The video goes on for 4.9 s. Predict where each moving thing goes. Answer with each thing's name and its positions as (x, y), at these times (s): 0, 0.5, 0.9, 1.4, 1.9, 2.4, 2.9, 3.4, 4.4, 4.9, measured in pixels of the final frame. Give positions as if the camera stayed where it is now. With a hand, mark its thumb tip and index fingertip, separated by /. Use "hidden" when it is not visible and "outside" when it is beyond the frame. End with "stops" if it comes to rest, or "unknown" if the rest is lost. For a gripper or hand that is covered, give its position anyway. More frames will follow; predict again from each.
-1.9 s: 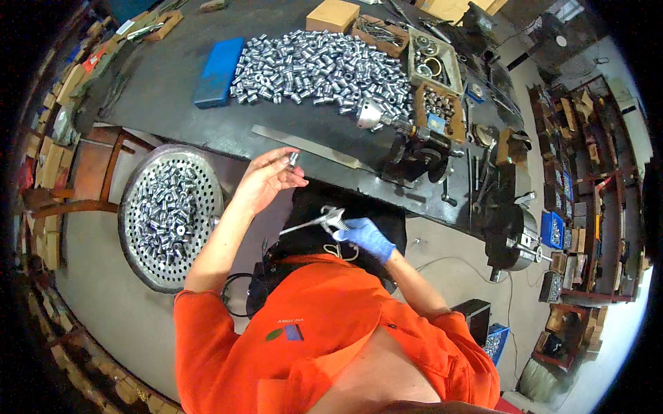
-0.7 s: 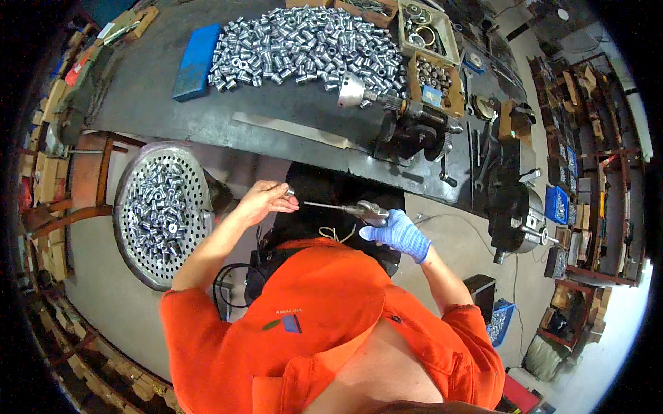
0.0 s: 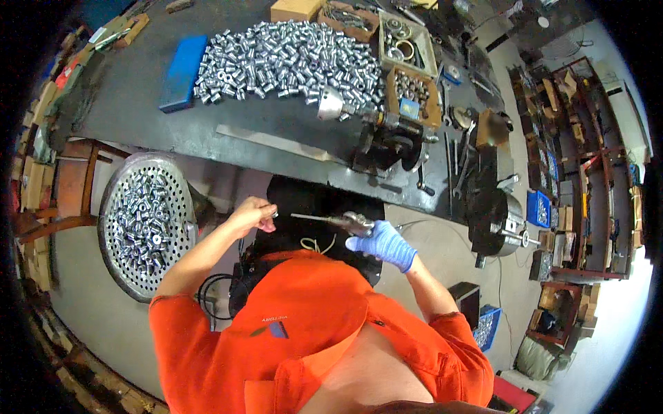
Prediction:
silver air blow gun: (350, 223) (297, 225) (301, 214) stops
small chrome cylindrical fitting: (275, 214) (272, 157) (317, 103) (321, 103) (317, 104) (321, 105) (323, 101) (321, 100) (197, 147) hidden
black hand crank of tapping machine: (423, 183) (423, 183) (423, 183) (429, 179) (443, 130) (426, 175) (441, 173) (429, 150) (425, 158) (425, 164)
left hand: (275, 207)/(273, 216) (271, 166)/(270, 149) (313, 101)/(319, 99) (318, 104)/(324, 97) (316, 102)/(318, 99) (323, 102)/(321, 102) (325, 100)/(323, 105) (322, 89)/(313, 108) (193, 142)/(194, 146) (127, 214)/(117, 205)
right hand: (349, 242)/(357, 243) (310, 242)/(313, 229) (415, 207)/(408, 204) (480, 163)/(460, 161) (475, 107)/(459, 110) (454, 160)/(443, 163) (487, 154)/(469, 153) (442, 138)/(434, 144) (444, 147)/(437, 145) (445, 152)/(436, 155)

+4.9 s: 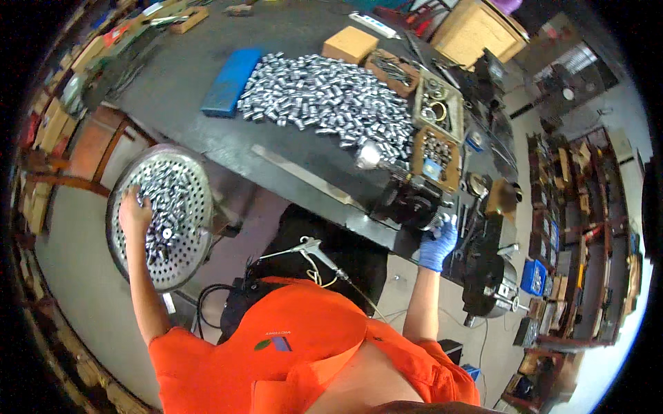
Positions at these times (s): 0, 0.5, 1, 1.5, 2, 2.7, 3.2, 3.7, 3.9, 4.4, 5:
small chrome cylindrical fitting: hidden hidden hidden hidden hidden (344, 143) (360, 149) (358, 148) (357, 148) (356, 151) (355, 145)
black hand crank of tapping machine: (436, 225) (433, 234) (433, 234) (433, 237) (432, 237) (433, 233) (435, 233) (458, 226) (459, 198) (446, 203) (447, 238)
handful of chrome fittings: hidden hidden (390, 147) (364, 168) (354, 176) stops
left hand: (145, 197)/(137, 184) (375, 154)/(382, 142) (405, 159)/(407, 142) (375, 162)/(376, 155) (339, 164)/(347, 158) (339, 140)/(346, 141) (361, 149)/(363, 149) (358, 146)/(356, 146) (360, 143)/(355, 148) (359, 145)/(352, 145) (360, 139)/(355, 145)
right hand: (456, 217)/(448, 217) (453, 228)/(444, 226) (453, 231)/(443, 230) (453, 232)/(443, 229) (454, 231)/(444, 228) (458, 226)/(447, 226) (464, 220)/(452, 223) (499, 207)/(481, 207) (497, 180)/(485, 179) (456, 194)/(449, 197) (488, 226)/(476, 225)

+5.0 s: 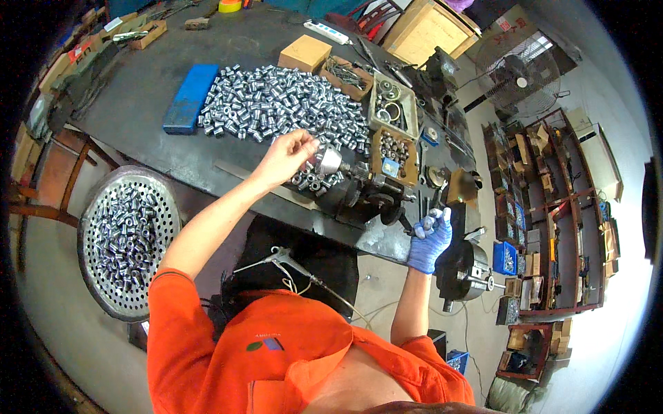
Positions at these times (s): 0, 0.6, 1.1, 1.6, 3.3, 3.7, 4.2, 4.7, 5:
small chrome cylindrical fitting: (314, 151) (316, 154) (313, 153) (187, 174) hidden hidden hidden hidden hidden
small chrome cylindrical fitting: hidden hidden hidden hidden (261, 154) (318, 154) (316, 155) stops
black hand crank of tapping machine: (412, 230) (401, 210) (424, 208) (410, 190) (400, 224) (399, 226) (402, 235) (401, 233) (411, 230)
left hand: (318, 144)/(314, 151) (318, 145)/(308, 163) (314, 143)/(306, 162) (182, 163)/(186, 182) (265, 161)/(263, 157) (312, 154)/(317, 147) stops
right hand: (451, 213)/(439, 213) (417, 200)/(409, 203) (459, 196)/(451, 199) (422, 176)/(415, 181) (419, 211)/(410, 215) (421, 213)/(411, 216) (433, 220)/(422, 221) (432, 216)/(422, 219) (446, 213)/(433, 214)

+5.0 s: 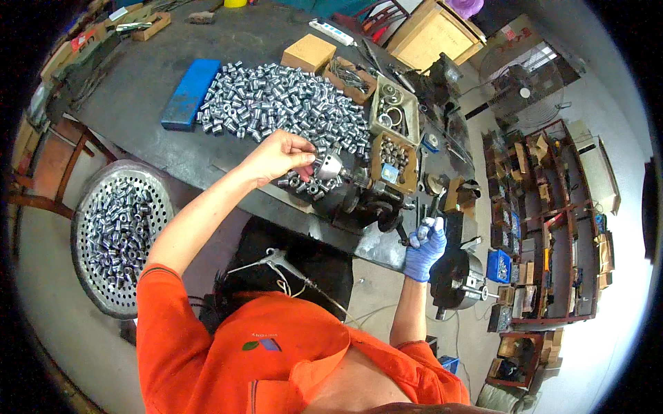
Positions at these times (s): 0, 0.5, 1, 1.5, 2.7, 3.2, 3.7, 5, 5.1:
small chrome cylindrical fitting: (313, 160) (315, 158) (317, 160) (313, 153) (314, 157) (201, 172) hidden hidden hidden
black hand crank of tapping machine: (408, 238) (412, 235) (406, 199) (414, 235) (408, 240) (419, 201) (398, 219) (396, 238) (401, 242)
left hand: (313, 159)/(317, 156) (312, 161)/(319, 155) (313, 164)/(321, 154) (314, 149)/(316, 148) (314, 147)/(310, 167) (202, 169)/(201, 172) (185, 182)/(183, 173) (315, 164)/(321, 155) (316, 164)/(321, 155)
right hand: (444, 222)/(431, 223) (449, 218)/(435, 220) (421, 181)/(411, 188) (453, 219)/(437, 220) (443, 228)/(431, 229) (446, 183)/(442, 183) (413, 211)/(406, 213) (423, 223)/(414, 227) (434, 227)/(424, 230)

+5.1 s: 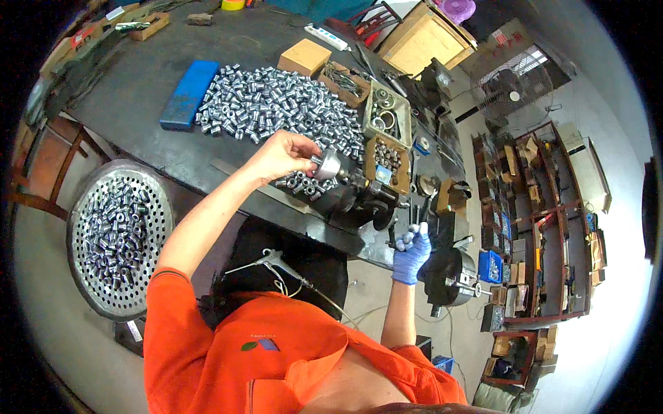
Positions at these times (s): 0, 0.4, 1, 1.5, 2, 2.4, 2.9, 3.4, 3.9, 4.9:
small chrome cylindrical fitting: (316, 160) (313, 159) (317, 160) (313, 156) (286, 150) (110, 220) hidden hidden hidden hidden
small chrome cylindrical fitting: hidden hidden hidden hidden hidden hidden hidden (279, 171) (309, 157) (295, 153)
black hand crank of tapping machine: (395, 241) (413, 195) (390, 230) (418, 207) (394, 216) (419, 208) (390, 232) (389, 230) (390, 229) (405, 222)
left hand: (314, 164)/(319, 156) (316, 149)/(303, 162) (319, 152)/(307, 162) (315, 148)/(305, 167) (288, 150)/(286, 163) (107, 222)/(103, 224) (267, 186)/(266, 178) (277, 178)/(275, 170) (311, 161)/(313, 156) (295, 153)/(296, 150)
right hand: (427, 226)/(417, 229) (442, 177)/(434, 179) (409, 213)/(402, 219) (447, 191)/(440, 192) (407, 198)/(400, 199) (451, 196)/(441, 196) (410, 219)/(401, 223) (408, 216)/(400, 221) (409, 217)/(401, 220) (430, 204)/(420, 206)

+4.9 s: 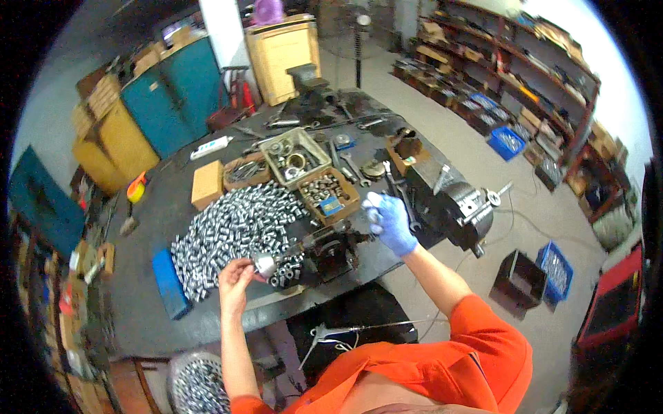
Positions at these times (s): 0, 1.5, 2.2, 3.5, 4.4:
small chrome cylindrical fitting: (252, 267) (247, 269) (210, 371) hidden hidden
black hand crank of tapping machine: (370, 230) (371, 222) (370, 216) (377, 235) (370, 206)
left hand: (251, 268)/(251, 264) (242, 263)/(250, 267) (196, 357)/(201, 359) (262, 266)/(264, 260) (263, 263)/(265, 258)
right hand: (372, 197)/(369, 206) (376, 197)/(369, 202) (379, 194)/(373, 191) (383, 209)/(376, 219) (377, 167)/(371, 176)

